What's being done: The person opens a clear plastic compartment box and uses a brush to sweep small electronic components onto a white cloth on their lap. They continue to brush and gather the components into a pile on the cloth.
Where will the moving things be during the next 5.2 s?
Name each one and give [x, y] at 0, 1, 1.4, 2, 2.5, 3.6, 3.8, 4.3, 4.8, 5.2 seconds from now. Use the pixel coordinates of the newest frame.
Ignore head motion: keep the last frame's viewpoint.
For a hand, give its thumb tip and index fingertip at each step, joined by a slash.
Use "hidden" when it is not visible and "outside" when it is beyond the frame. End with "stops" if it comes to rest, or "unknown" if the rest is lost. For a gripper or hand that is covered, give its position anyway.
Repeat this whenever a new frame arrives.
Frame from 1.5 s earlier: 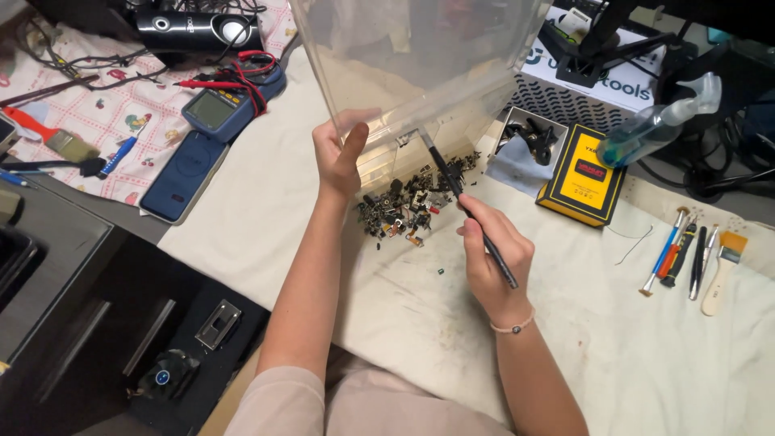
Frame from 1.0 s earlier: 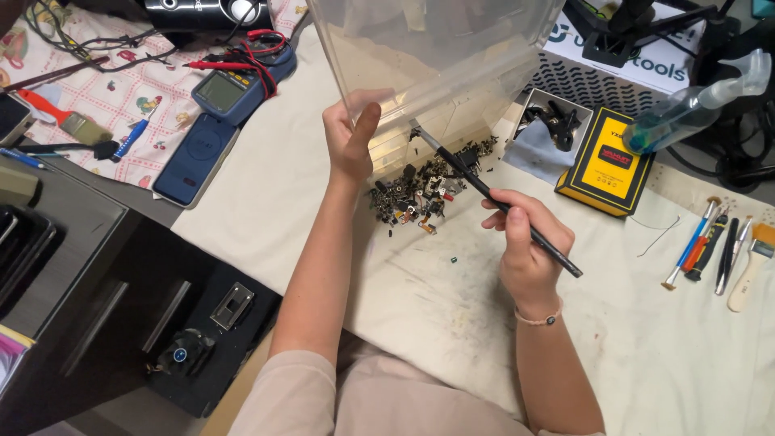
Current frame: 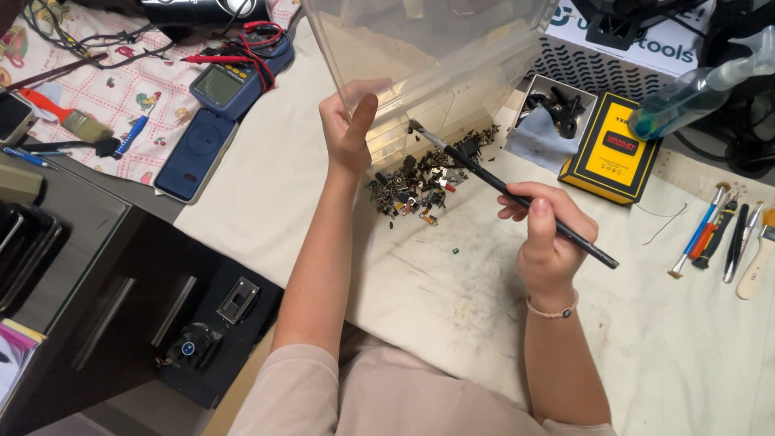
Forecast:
long thin black-handled brush: [512, 194] [510, 198] [566, 204] [522, 164] [524, 159] [555, 169] [544, 163] [544, 183] [524, 163] [532, 167]
right hand: [542, 197]/[514, 190] [535, 198]/[503, 188] [598, 210]/[565, 194] [539, 174]/[523, 159] [536, 171]/[524, 151] [580, 179]/[556, 161] [563, 173]/[545, 158] [568, 188]/[540, 178] [541, 174]/[524, 156] [558, 174]/[531, 163]

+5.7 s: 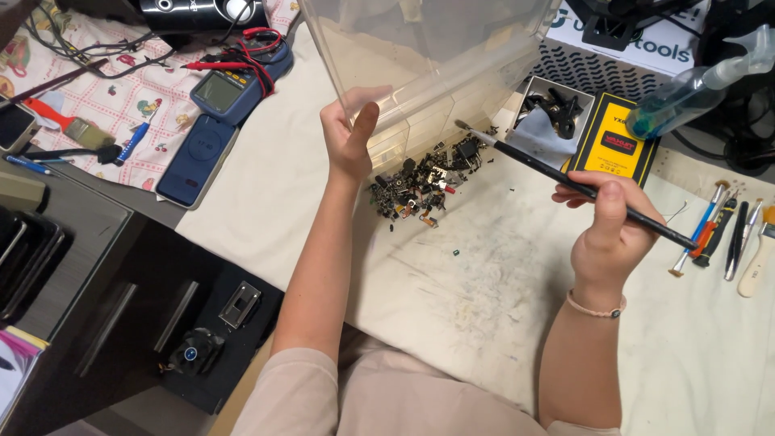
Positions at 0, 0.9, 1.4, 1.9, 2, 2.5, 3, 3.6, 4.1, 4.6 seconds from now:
long thin black-handled brush: [575, 185] [567, 153] [566, 157] [579, 160] [577, 163] [566, 147] [570, 159] [562, 153] [586, 163] [564, 153]
right hand: [613, 182]/[575, 178] [580, 164]/[568, 147] [586, 163]/[565, 149] [608, 169]/[583, 157] [608, 171]/[579, 160] [586, 159]/[570, 142] [594, 163]/[570, 151] [576, 163]/[562, 144] [618, 168]/[590, 159] [583, 161]/[564, 148]

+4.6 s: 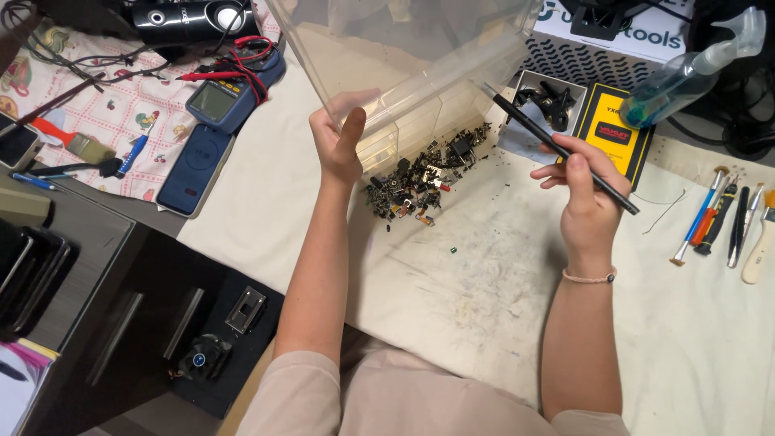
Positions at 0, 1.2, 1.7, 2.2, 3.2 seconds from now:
clear plastic compartment box: [423, 75] [426, 78] [426, 81] [472, 103] [259, 72]
long thin black-handled brush: [556, 145] [578, 148] [655, 191] [636, 202] [687, 214]
left hand: [361, 108]/[379, 96] [366, 111]/[383, 98] [361, 122]/[351, 95] [372, 151]/[365, 113] [198, 115]/[236, 81]
right hand: [575, 153]/[556, 140] [602, 161]/[581, 145] [694, 204]/[662, 185] [653, 205]/[624, 189] [768, 231]/[725, 220]

